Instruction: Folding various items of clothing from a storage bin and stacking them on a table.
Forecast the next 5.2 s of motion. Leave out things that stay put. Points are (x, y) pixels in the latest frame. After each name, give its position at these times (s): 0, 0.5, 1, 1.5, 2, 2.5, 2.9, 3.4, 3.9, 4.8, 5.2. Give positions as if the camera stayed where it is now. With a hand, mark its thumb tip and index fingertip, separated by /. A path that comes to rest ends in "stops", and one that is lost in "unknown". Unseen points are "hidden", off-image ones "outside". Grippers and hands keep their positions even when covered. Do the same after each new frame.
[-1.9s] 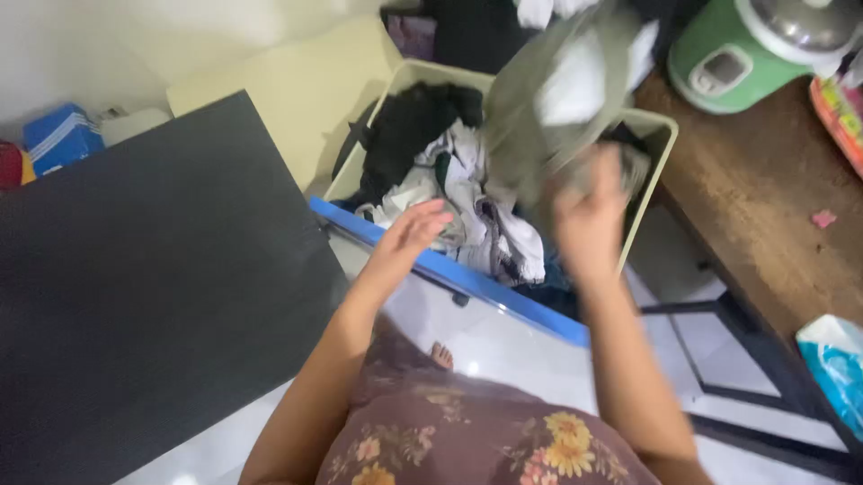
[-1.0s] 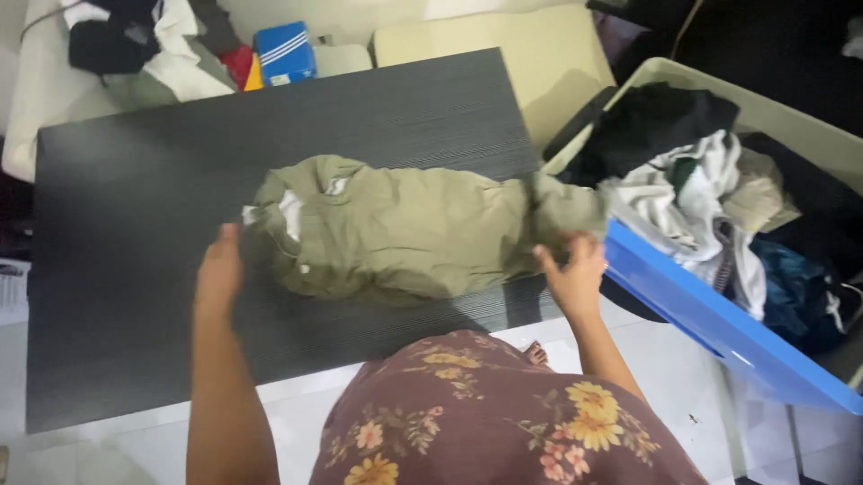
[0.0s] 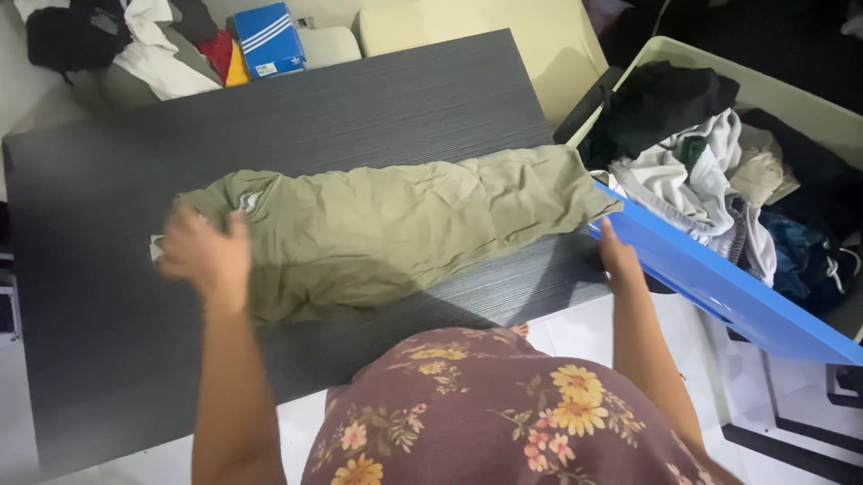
olive green pants: (391, 232) (409, 229) (388, 255) (431, 265) (431, 187) (420, 194) (397, 116) (424, 234) (426, 231) (382, 227) (350, 230)
left hand: (234, 219)/(169, 206) (252, 243)/(216, 225) (265, 244)/(212, 220) (248, 230)/(216, 205) (187, 258)/(179, 249) (257, 179)/(237, 201) (103, 88)/(73, 77) (263, 258)/(220, 238) (341, 239)/(319, 209) (457, 242)/(433, 228) (393, 257)/(364, 219)
right hand: (604, 222)/(600, 242) (612, 199)/(619, 183) (627, 242)/(633, 231) (641, 221)/(648, 225) (672, 206)/(677, 208) (589, 212)/(585, 229) (673, 150)/(675, 137) (634, 250)/(638, 244) (581, 248)/(594, 234) (544, 228)/(548, 238) (499, 229)/(511, 242)

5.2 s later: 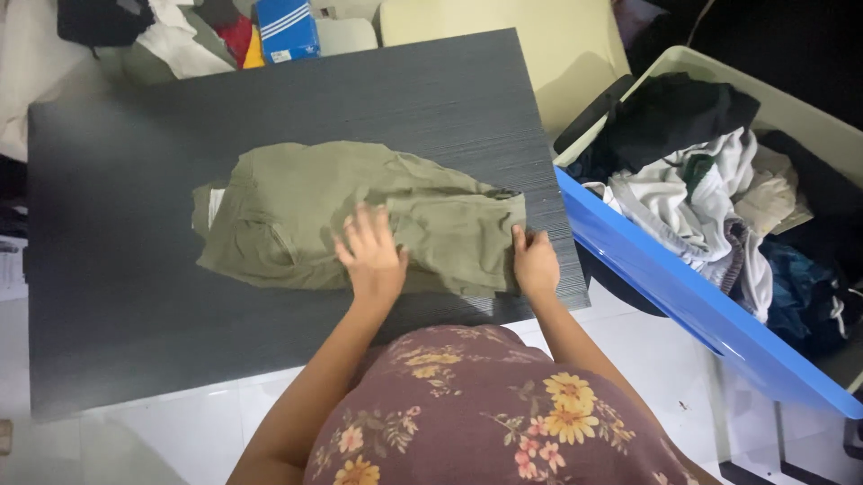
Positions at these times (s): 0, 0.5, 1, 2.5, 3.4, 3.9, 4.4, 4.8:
olive green pants: (364, 218) (385, 227) (364, 210) (426, 211) (475, 232) (499, 199) (488, 213) (436, 227)
left hand: (405, 249)/(379, 208) (455, 308)/(429, 240) (288, 257)/(280, 251) (381, 217)/(345, 204) (430, 211)/(409, 185) (426, 194)/(429, 203) (427, 238)/(421, 218) (307, 267)/(285, 250)
right hand: (516, 228)/(528, 242) (541, 216)/(543, 225) (383, 196)/(377, 191) (446, 293)/(425, 259) (503, 206)/(502, 197) (505, 266)/(475, 239) (470, 198)/(472, 184) (607, 226)/(616, 210)

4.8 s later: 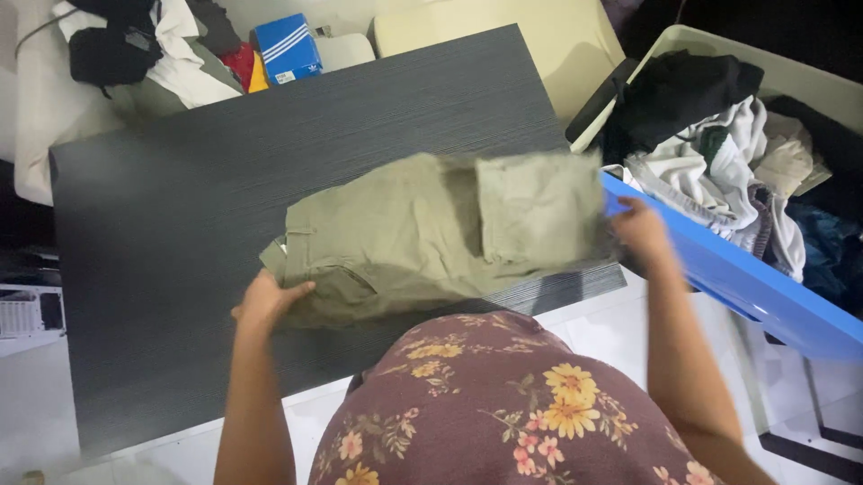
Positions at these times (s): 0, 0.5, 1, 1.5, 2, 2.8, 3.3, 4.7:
olive green pants: (438, 236) (438, 238) (457, 231) (444, 232) (414, 230) (328, 113) (344, 223) (143, 252)
grey shorts with yellow stripe: (771, 229) (771, 229) (771, 229) (771, 229) (771, 229) hidden hidden (781, 206)
left hand: (316, 288)/(293, 274) (330, 295)/(283, 283) (350, 285)/(316, 285) (348, 274)/(312, 273) (319, 244)/(345, 261) (333, 221)/(333, 219) (310, 241)/(272, 252) (323, 263)/(319, 246)
right hand: (608, 218)/(617, 201) (504, 239)/(513, 195) (597, 178)/(594, 143) (547, 204)/(573, 202) (381, 275)/(378, 248) (370, 174)/(353, 124) (382, 310)/(353, 275) (772, 199)/(779, 200)

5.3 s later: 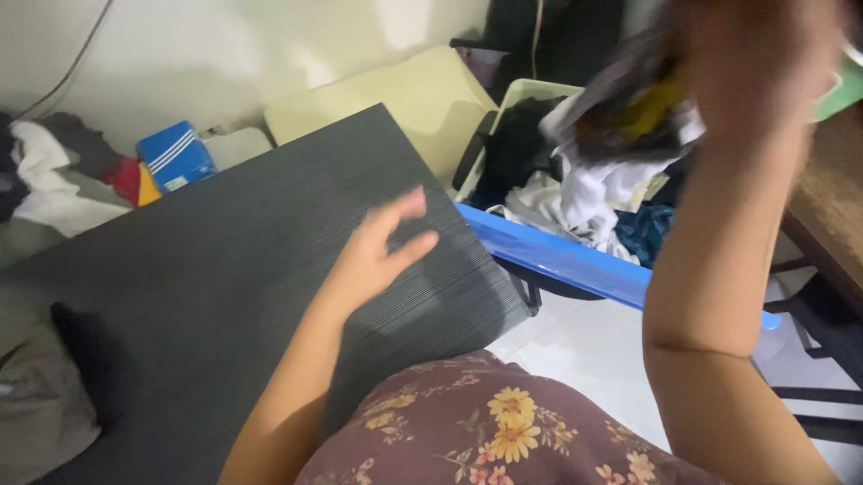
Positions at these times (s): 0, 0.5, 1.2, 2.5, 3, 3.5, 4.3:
grey shorts with yellow stripe: (623, 128) (297, 277) (350, 270) (346, 288) (324, 283) (388, 257) (364, 267)
left hand: (432, 243)/(421, 195) (440, 219)/(415, 244) (289, 261)/(278, 280) (316, 264)/(303, 261) (289, 214)/(284, 193) (331, 245)/(323, 250) (339, 291)/(346, 266)
right hand: (771, 8)/(744, 10) (421, 208)/(385, 216) (396, 204)/(377, 206) (349, 237)/(326, 248) (393, 245)/(377, 229) (531, 125)/(442, 126) (437, 165)/(389, 177)

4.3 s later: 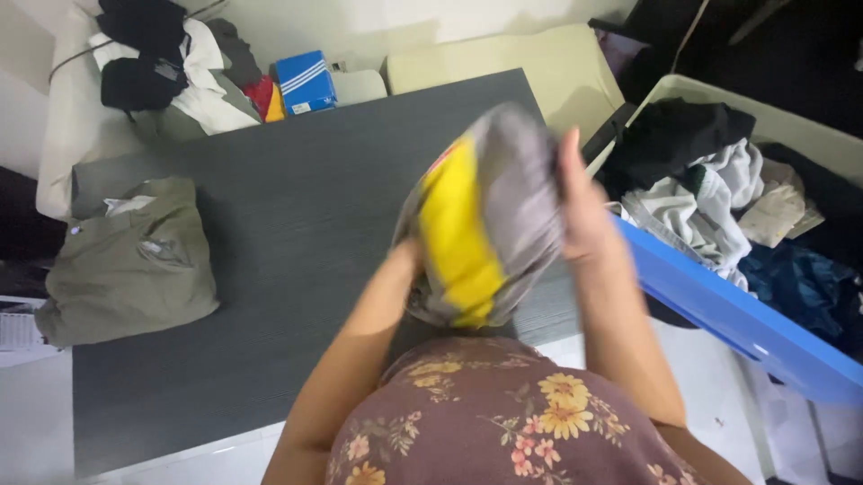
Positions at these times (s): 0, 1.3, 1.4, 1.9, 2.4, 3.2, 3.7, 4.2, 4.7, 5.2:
grey shorts with yellow stripe: (479, 222) (457, 196) (427, 200) (469, 242) (479, 258) (503, 137) (496, 98) (442, 242) (443, 257) (445, 268)
left hand: (423, 241)/(432, 220) (281, 142)/(248, 140) (272, 113)/(244, 113) (343, 165)/(361, 153) (372, 211)/(367, 215) (439, 91)/(446, 66) (441, 78)/outside (410, 328)/(421, 314) (409, 331)/(407, 284) (413, 266)/(380, 267)
right hand: (579, 137)/(512, 140) (661, 256)/(693, 207) (640, 266)/(656, 215) (612, 194)/(616, 144) (584, 186)/(593, 146) (551, 149)/(623, 2) unknown

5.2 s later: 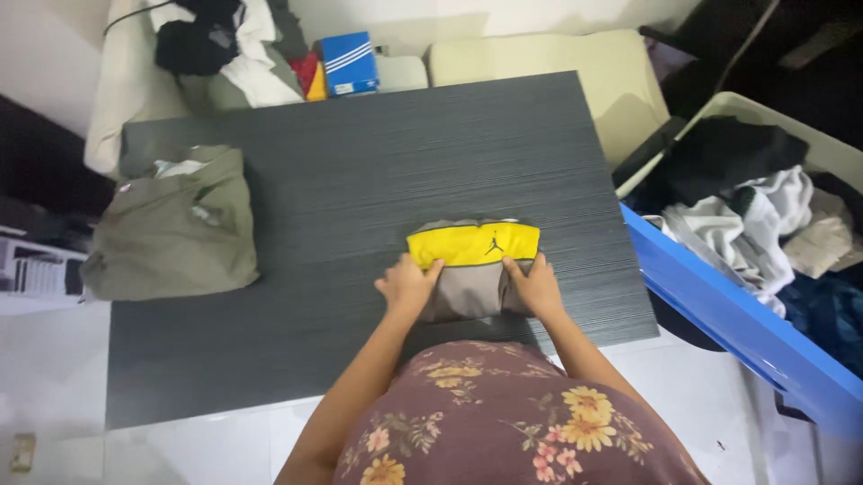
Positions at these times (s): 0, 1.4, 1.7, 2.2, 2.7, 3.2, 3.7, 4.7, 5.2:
grey shorts with yellow stripe: (472, 267) (305, 179) stops
cream shorts with white lining and green-blue waistband: (769, 205) (781, 217) (841, 233) (668, 189) (453, 277) (492, 270) (495, 281) (489, 239) (534, 264)
left hand: (437, 262)/(403, 260) (521, 239)/(511, 199) (564, 237)/(562, 226) (546, 210)/(543, 191) (490, 240)/(484, 235) (445, 266)/(425, 255) (512, 265)/(488, 257) (379, 154)/(394, 143) (361, 165)/(375, 137)
right hand: (502, 263)/(534, 250) (754, 251)/(777, 252) outside (826, 97)/(799, 92) (496, 241)/(513, 236) (595, 232)/(553, 224) (529, 278)/(507, 279) (581, 276)/(586, 257) (665, 239)/(683, 210)

